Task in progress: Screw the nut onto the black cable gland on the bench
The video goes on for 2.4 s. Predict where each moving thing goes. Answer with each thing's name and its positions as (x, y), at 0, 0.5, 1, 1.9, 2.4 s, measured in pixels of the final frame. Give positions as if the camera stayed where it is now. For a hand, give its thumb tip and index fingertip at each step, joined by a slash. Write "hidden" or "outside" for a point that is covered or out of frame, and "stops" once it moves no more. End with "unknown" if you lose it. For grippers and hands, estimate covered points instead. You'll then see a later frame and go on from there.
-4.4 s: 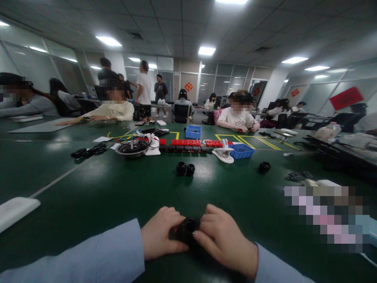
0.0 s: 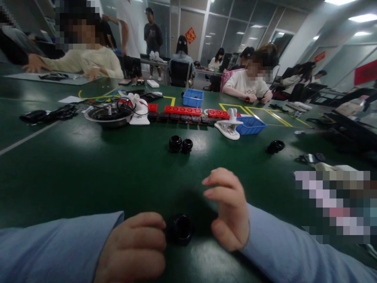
black cable gland with nut: (181, 229) (176, 194) (173, 176) (170, 180) (180, 183)
left hand: outside/(169, 253) (168, 244)/(183, 219) (178, 191)/(179, 181) (180, 192)/(176, 186) (177, 195)/(183, 185)
right hand: (207, 220)/(196, 189) (179, 217)/(170, 217) (179, 175)/(173, 171) (179, 182)/(171, 179) (175, 204)/(176, 207)

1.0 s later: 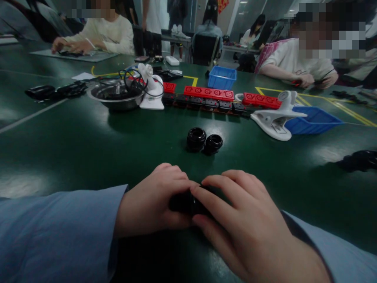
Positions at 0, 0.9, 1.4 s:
black cable gland with nut: (191, 203) (185, 211) (201, 215)
left hand: (195, 219)/(197, 201) (200, 225)/(193, 210) (194, 228)/(203, 211)
right hand: (202, 207)/(191, 192) (204, 227)/(188, 208) (192, 267)/(191, 259)

